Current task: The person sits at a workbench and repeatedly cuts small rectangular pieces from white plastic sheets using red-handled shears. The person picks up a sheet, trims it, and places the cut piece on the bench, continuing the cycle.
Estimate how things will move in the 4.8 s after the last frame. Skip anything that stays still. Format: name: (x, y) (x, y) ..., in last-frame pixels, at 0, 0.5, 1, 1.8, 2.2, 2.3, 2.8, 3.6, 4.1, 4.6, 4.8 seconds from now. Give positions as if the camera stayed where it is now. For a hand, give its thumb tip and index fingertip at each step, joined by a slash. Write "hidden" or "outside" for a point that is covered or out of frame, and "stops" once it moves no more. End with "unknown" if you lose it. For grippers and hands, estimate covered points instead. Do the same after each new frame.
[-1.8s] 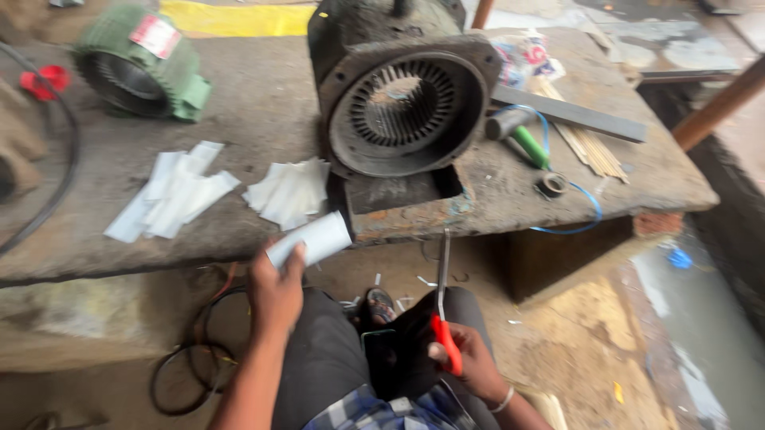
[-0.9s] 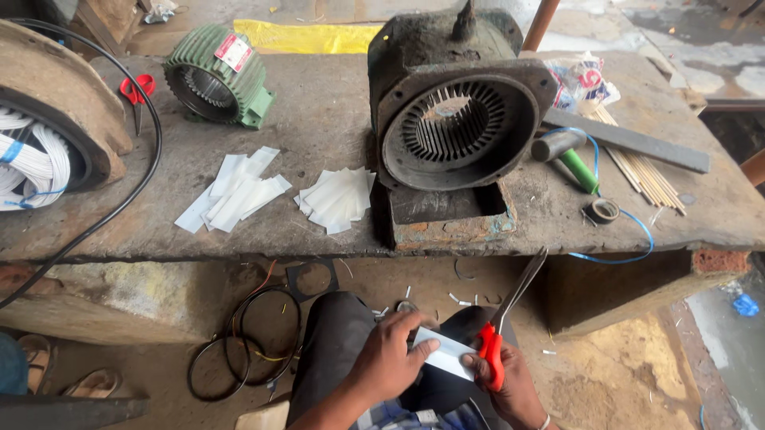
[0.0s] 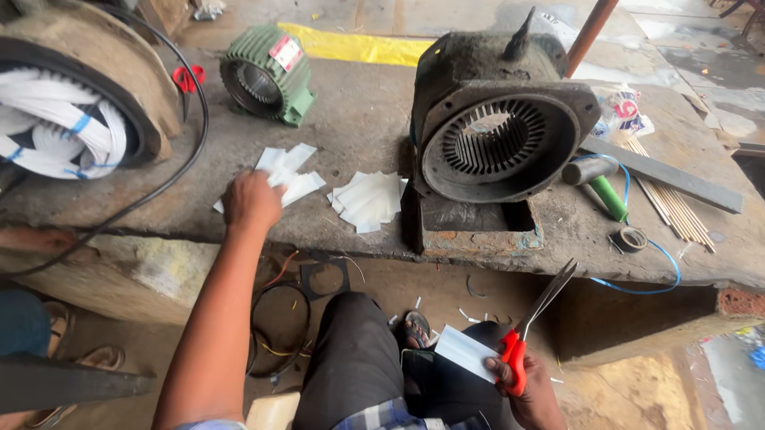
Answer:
red-handled shears: (522, 334) (517, 334) (512, 331) (526, 344) (526, 345) (527, 344) (519, 345) (491, 340) (457, 360) stops
white plastic template strip: (466, 352) (463, 352) (458, 350) (481, 341) (474, 335) (474, 333) (458, 330) (447, 307) (419, 314) (429, 321) (428, 322)
white plastic strip: hidden hidden (235, 183) (461, 331) (458, 326) (461, 324) (456, 327) (449, 303) (424, 312) (433, 319) (433, 320)
left hand: (291, 186)/(275, 174) (265, 192)/(255, 181) (246, 183)/(237, 175) (459, 343)/(462, 334) (467, 323)/(483, 317) (469, 322)/(481, 308) (450, 304)/(460, 297) (454, 304)/(462, 309) (426, 312)/(435, 314) (435, 318)/(440, 319) (434, 319)/(441, 320)
right hand: (491, 365)/(497, 348) (485, 362)/(493, 352) (482, 360)/(488, 350) (489, 359)/(494, 357) (485, 359)/(492, 354) (489, 360)/(495, 349) (483, 366)/(487, 359) (474, 377)/(474, 357) (453, 408)/(452, 392) stops

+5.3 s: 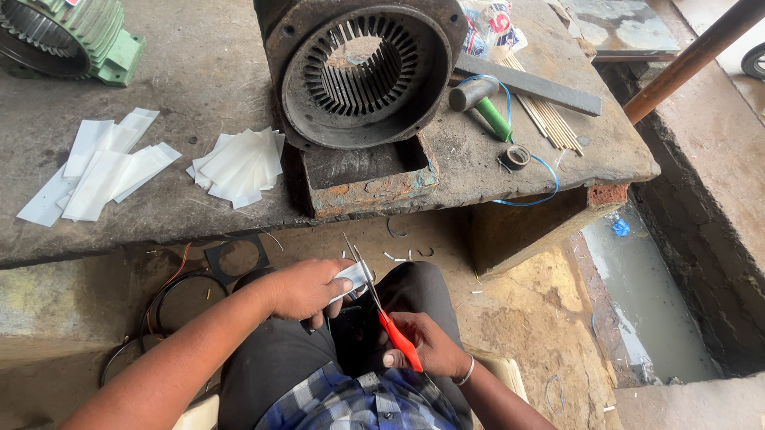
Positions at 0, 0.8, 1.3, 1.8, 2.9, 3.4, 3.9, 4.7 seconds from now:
red-handled shears: (381, 312) (382, 317) (381, 320) (382, 311) (387, 308) (391, 295) (428, 277) (392, 296)
white plastic template strip: (344, 284) (335, 303) (335, 314) (207, 144) hidden (260, 220) (381, 268) (344, 246)
white plastic strip: (349, 281) (339, 301) (338, 311) (223, 163) hidden hidden hidden hidden
white plastic strip: hidden hidden hidden hidden (107, 182) (269, 241) (381, 268) (346, 244)
left hand: (348, 282)/(353, 284) (350, 298)/(360, 304) (352, 308)/(364, 311) (222, 151)/(202, 126) (115, 195)/(96, 170) (264, 228)/(272, 213) (379, 261)/(392, 251) (342, 249)/(345, 232)
right hand: (384, 363)/(383, 343) (383, 363)/(388, 348) (382, 364)/(389, 350) (382, 353)/(390, 343) (383, 346)/(389, 337) (385, 333)/(387, 323) (403, 311)/(404, 286) (391, 342)/(386, 319)

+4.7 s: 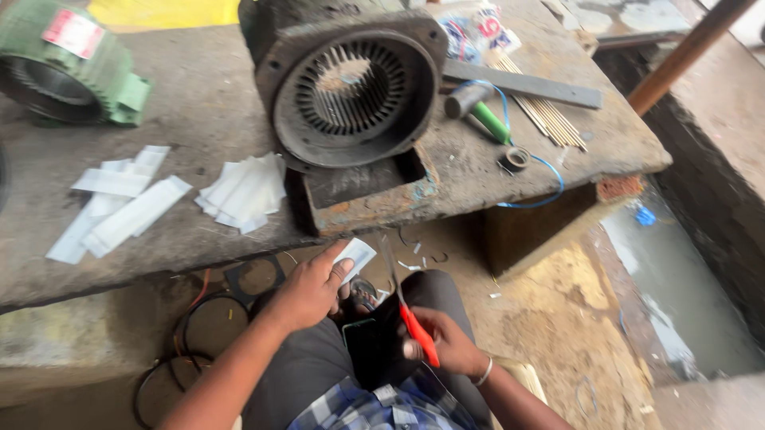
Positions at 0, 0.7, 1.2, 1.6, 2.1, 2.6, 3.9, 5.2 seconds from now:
red-handled shears: (403, 307) (398, 315) (396, 316) (394, 318) (397, 320) (408, 308) (404, 306) (433, 289)
white plastic template strip: (351, 260) (361, 279) (359, 280) (355, 283) (353, 298) (303, 257) hidden (392, 306)
white plastic strip: (354, 258) (364, 277) (361, 277) (357, 280) (355, 295) (305, 256) hidden hidden
white plastic strip: hidden hidden hidden hidden hidden hidden (140, 216) (392, 306)
left hand: (350, 264)/(352, 246) (361, 279)/(366, 258) (357, 280)/(364, 258) (355, 281)/(365, 267) (363, 292)/(369, 302) (300, 256)/(299, 237) (135, 231)/(123, 212) (392, 295)/(404, 283)
right hand: (404, 354)/(399, 330) (398, 359)/(397, 345) (400, 362)/(400, 348) (400, 362)/(407, 352) (399, 364)/(407, 351) (405, 350)/(401, 334) (400, 343)/(408, 338) (408, 323)/(411, 307)

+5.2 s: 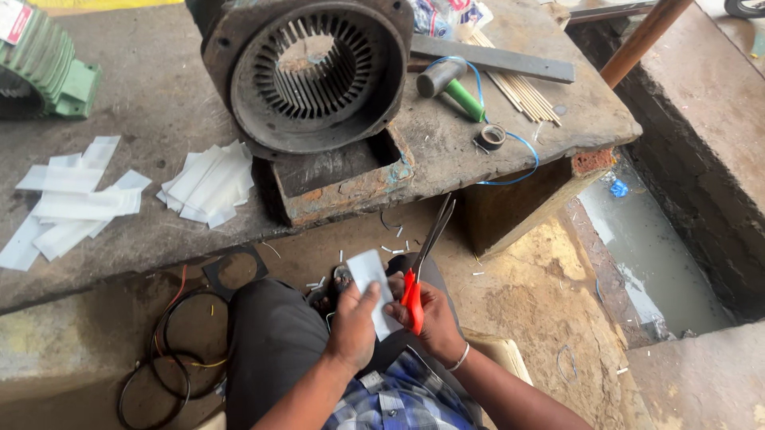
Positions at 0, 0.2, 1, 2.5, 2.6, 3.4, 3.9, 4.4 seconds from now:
red-handled shears: (415, 274) (416, 276) (424, 276) (378, 304) (378, 303) (380, 300) (381, 309) (382, 299)
white plastic template strip: (374, 293) (351, 276) (371, 285) (338, 273) (338, 273) (335, 292) (338, 308) (185, 152)
white plastic strip: (374, 293) (351, 276) (370, 285) (339, 271) (339, 271) (337, 291) (339, 306) (194, 156)
left hand: (373, 282)/(384, 269) (345, 264)/(355, 254) (367, 276)/(378, 266) (332, 278)/(342, 249) (331, 278)/(342, 249) (342, 288)/(358, 272) (341, 302)/(356, 279) (189, 157)/(180, 143)
right hand: (391, 309)/(393, 292) (389, 316)/(395, 297) (398, 318)/(402, 290) (382, 351)/(382, 334) (383, 351)/(383, 334) (381, 345)/(389, 333) (391, 355)/(389, 338) (386, 339)/(386, 327)

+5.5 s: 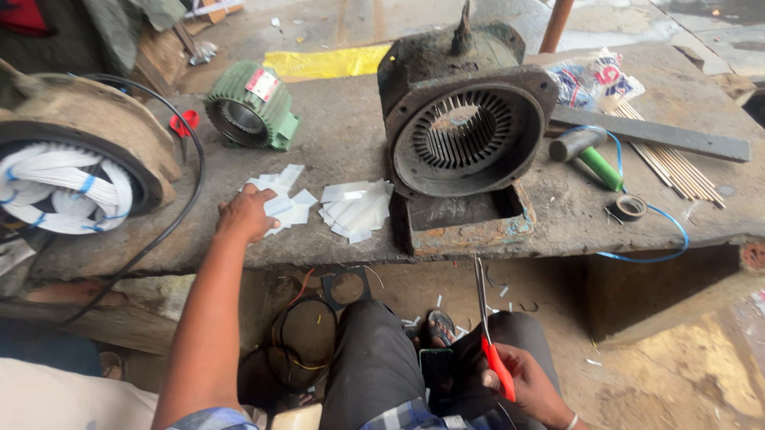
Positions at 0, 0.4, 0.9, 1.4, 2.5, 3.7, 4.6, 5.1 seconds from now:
red-handled shears: (486, 340) (485, 339) (505, 331) (533, 331) (496, 336) (475, 350) (472, 353) (517, 335)
white plastic template strip: hidden hidden (443, 299) (482, 323) (462, 304) (443, 308) (430, 340) (395, 273)
white plastic strip: (270, 205) (256, 187) (445, 308) (480, 325) (462, 303) (445, 307) (432, 341) (404, 268)
left hand: (279, 223)/(275, 193) (270, 193)/(260, 186) (450, 305)/(454, 283) (482, 321)/(491, 305) (465, 309)/(472, 300) (437, 310)/(450, 292) (442, 339)/(455, 342) (405, 280)/(410, 250)
right hand: (480, 378)/(483, 372) (480, 379)/(479, 370) (486, 365)/(488, 355) (500, 353)/(503, 336) (484, 376)/(484, 355) (473, 399)/(478, 386) (475, 406)/(479, 392) (485, 341)/(492, 312)

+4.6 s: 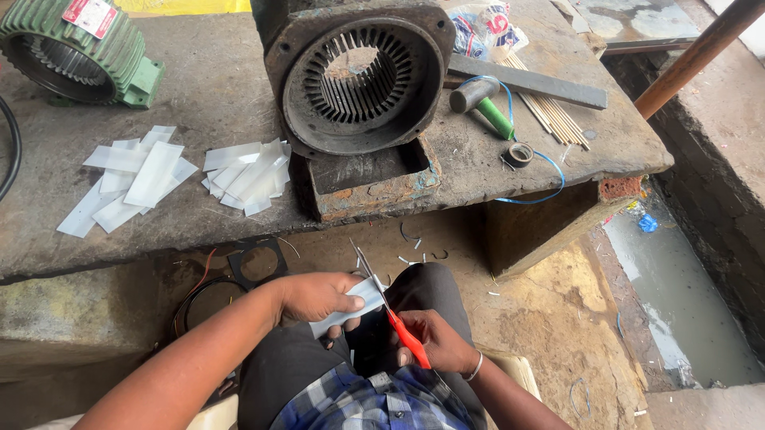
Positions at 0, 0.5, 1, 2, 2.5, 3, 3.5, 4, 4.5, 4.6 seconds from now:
red-handled shears: (390, 311) (429, 284) (425, 284) (416, 283) (413, 279) (431, 291) (436, 282) (440, 279) stops
white plastic template strip: (348, 306) (305, 242) (221, 214) hidden hidden (398, 294) (401, 287) (404, 285) (391, 276) (393, 276)
white plastic strip: (350, 305) (314, 236) (236, 199) (226, 158) stops
white plastic strip: hidden hidden hidden hidden (126, 159) (398, 294) (401, 287) (404, 285) (391, 276) (393, 276)
left hand: (360, 303)/(373, 303) (316, 248)/(318, 216) (230, 174)/(207, 138) (183, 173)/(138, 158) (124, 158)/(102, 146) (393, 291)/(388, 277) (398, 276)/(409, 280) (408, 280)/(417, 271) (393, 273)/(398, 257) (397, 276)/(399, 257)
right hand: (396, 360)/(399, 345) (401, 294)/(406, 266) unknown

